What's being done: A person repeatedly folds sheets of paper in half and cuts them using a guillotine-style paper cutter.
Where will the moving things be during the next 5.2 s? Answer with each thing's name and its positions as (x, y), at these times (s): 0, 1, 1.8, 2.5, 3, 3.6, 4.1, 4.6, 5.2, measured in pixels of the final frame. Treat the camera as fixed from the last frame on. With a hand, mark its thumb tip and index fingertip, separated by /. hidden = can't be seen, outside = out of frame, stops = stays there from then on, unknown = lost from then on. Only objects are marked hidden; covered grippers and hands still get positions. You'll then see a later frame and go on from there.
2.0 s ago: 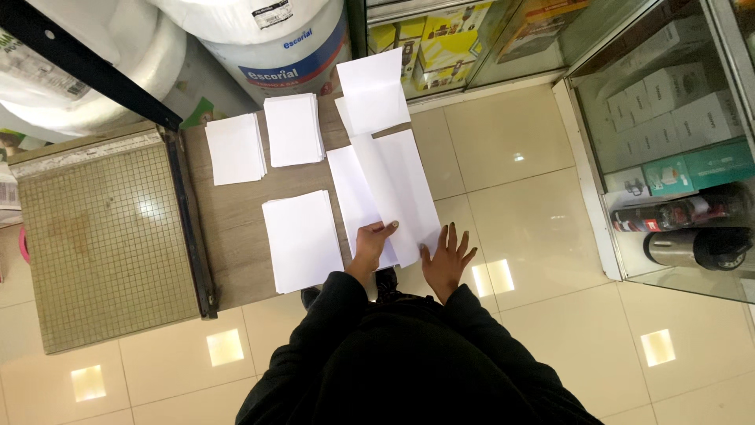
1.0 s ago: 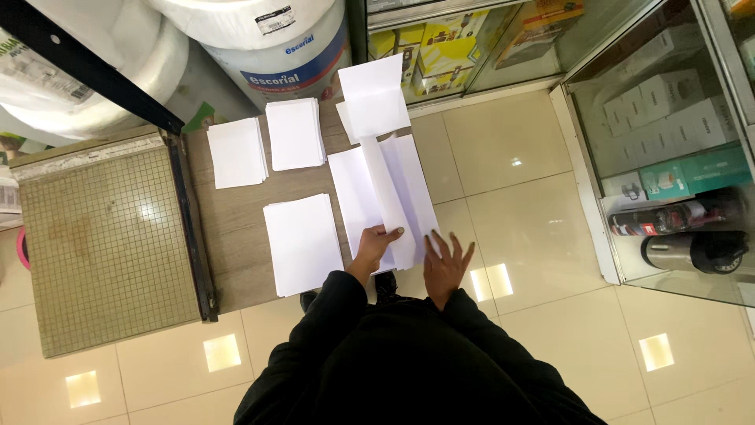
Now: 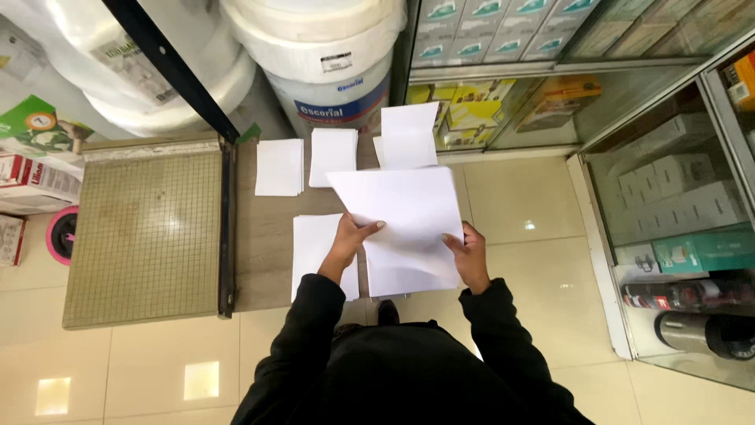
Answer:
white paper sheets: (403, 215) (421, 210) (226, 193) (146, 229) (193, 207) (230, 187) stops
left hand: (387, 225)/(367, 203) (386, 231)/(383, 219) (148, 236)/(136, 231) (81, 258)/(77, 250) (124, 231)/(127, 226) (169, 239)/(161, 208) (166, 232)/(162, 205) (161, 230)/(162, 196) (171, 222)/(169, 197)
right hand: (438, 234)/(442, 224) (431, 238)/(438, 220) (290, 209)/(296, 190) (227, 227)/(250, 219) (255, 232)/(263, 215) (297, 208)/(302, 190) stops

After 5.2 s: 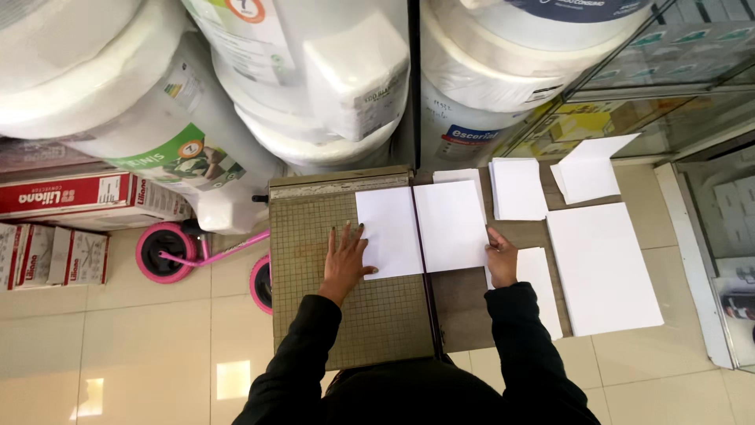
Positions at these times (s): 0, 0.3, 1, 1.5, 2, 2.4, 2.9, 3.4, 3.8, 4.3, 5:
white paper sheets: (421, 229) (420, 232) (415, 233) (418, 235) (414, 242) (419, 244) (400, 243) (384, 245) (400, 240) (409, 241) (450, 235)
black paper cutter blade arm: (415, 77) (415, 77) (412, 21) (462, 242) (436, 291) (436, 292) (438, 288) (427, 173) (405, 36) (405, 96) (405, 96)
left hand: (378, 269)/(366, 241) (375, 271)/(373, 232) (380, 274)/(375, 232) (387, 278)/(383, 239) (382, 286)/(377, 244) (386, 287)/(379, 245) (385, 287)/(380, 245) (386, 277)/(381, 237) (385, 280)/(379, 239) (403, 284)/(393, 244) (468, 258)/(447, 249)
right hand: (486, 246)/(490, 226) (493, 220)/(500, 206) outside (477, 293)/(489, 277) (441, 423)/(453, 421) (453, 420)/(461, 422) (451, 419)/(462, 419) (430, 190)/(453, 175) (425, 126)/(437, 91) (430, 248)/(434, 246) (469, 250)/(489, 246)

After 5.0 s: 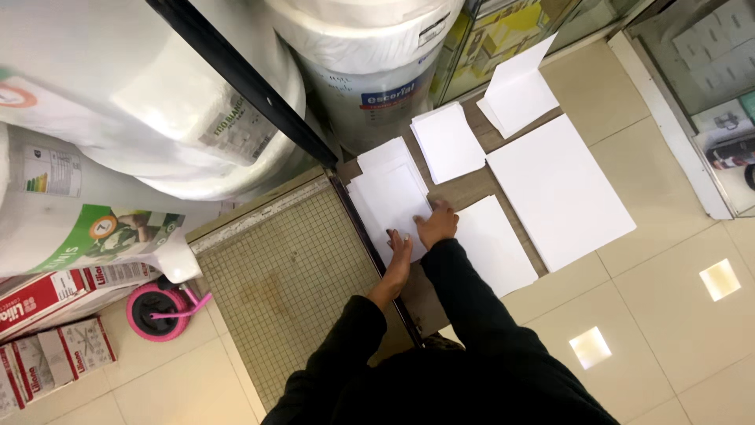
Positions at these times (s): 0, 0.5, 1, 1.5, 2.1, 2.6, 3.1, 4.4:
white paper sheets: (390, 213) (394, 208) (486, 253) (495, 251) (489, 256) (475, 253) (474, 253) (496, 248)
left hand: (409, 236)/(391, 229) (417, 243)/(395, 225) (458, 258)/(437, 247) (470, 216)/(458, 196) (451, 240)/(438, 221) (450, 248)/(440, 274) (449, 273)/(448, 273) (655, 250)/(636, 246)
right hand: (417, 218)/(437, 206) (421, 217)/(432, 205) (508, 257)/(516, 240) (547, 298)/(543, 304) (520, 283)/(541, 274) (493, 241)/(506, 239) (496, 249)/(506, 244) (554, 228)/(535, 217)

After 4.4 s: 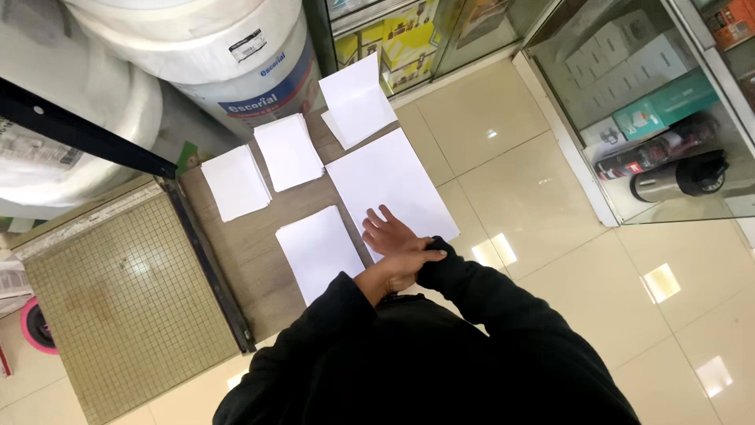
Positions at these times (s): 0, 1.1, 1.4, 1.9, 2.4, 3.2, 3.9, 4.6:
left hand: (446, 253)/(443, 249) (416, 216)/(426, 213) (409, 211)/(413, 192) (391, 207)/(377, 179) (439, 262)/(402, 239) (417, 201)/(405, 193) (408, 189)/(412, 189) (354, 177)/(362, 171)
right hand: (397, 233)/(379, 223) (351, 215)/(341, 214) (345, 223)/(335, 221) (357, 150)/(353, 145) (362, 80)/(361, 80) (374, 124)/(372, 122) (371, 109)/(363, 109) (367, 110)/(363, 109)

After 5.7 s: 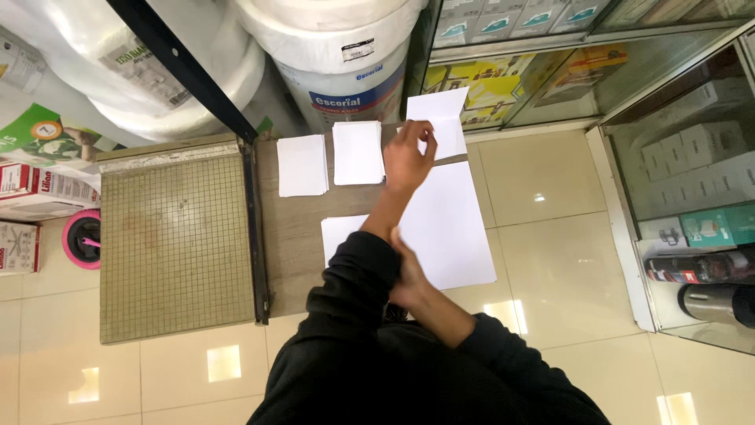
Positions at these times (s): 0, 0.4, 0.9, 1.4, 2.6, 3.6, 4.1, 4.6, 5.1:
white paper sheets: (446, 228) (446, 228) (446, 228) (430, 229) (444, 232) (442, 232) (449, 235) (449, 238) (453, 240)
left hand: (425, 129)/(427, 125) (450, 190)/(453, 193) (426, 294)/(432, 265) (451, 271)/(442, 263) (448, 251)/(439, 248) (451, 253)/(444, 251) (453, 254)/(448, 251) (448, 255)/(445, 253) (429, 249)/(396, 237)
right hand: (386, 220)/(348, 231) (375, 261)/(355, 263) (467, 272)/(500, 261) (465, 284)/(461, 275) (450, 276)/(459, 238) unknown

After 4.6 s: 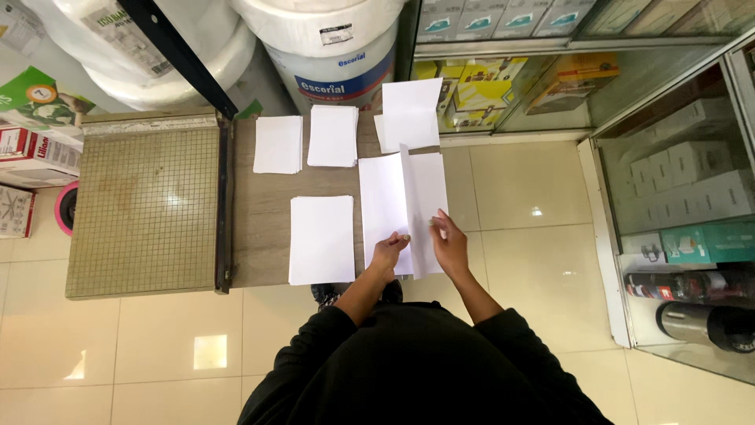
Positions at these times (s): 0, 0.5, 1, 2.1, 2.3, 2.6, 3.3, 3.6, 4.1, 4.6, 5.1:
white paper sheets: (399, 209) (402, 207) (416, 198) (178, 221) (154, 241) (127, 232) (181, 192) (206, 185) (219, 174) (223, 171) (217, 167)
left hand: (410, 237)/(409, 236) (386, 223)/(359, 213) (382, 217)/(380, 203) (90, 262)/(76, 250) (69, 273)/(64, 252) (57, 270)/(54, 251) (126, 214)/(122, 199) (150, 204)/(158, 189) (169, 198)/(171, 184) (174, 193)/(176, 178) (166, 210)/(160, 173)
right hand: (427, 225)/(439, 207) (425, 217)/(427, 207) (435, 224)/(439, 216) (237, 220)/(242, 208) (223, 228)/(235, 219) (213, 229)/(236, 210) (239, 226)/(256, 215) (263, 221)/(276, 213) (277, 208)/(288, 198) (280, 201)/(291, 189) (284, 201)/(295, 189)

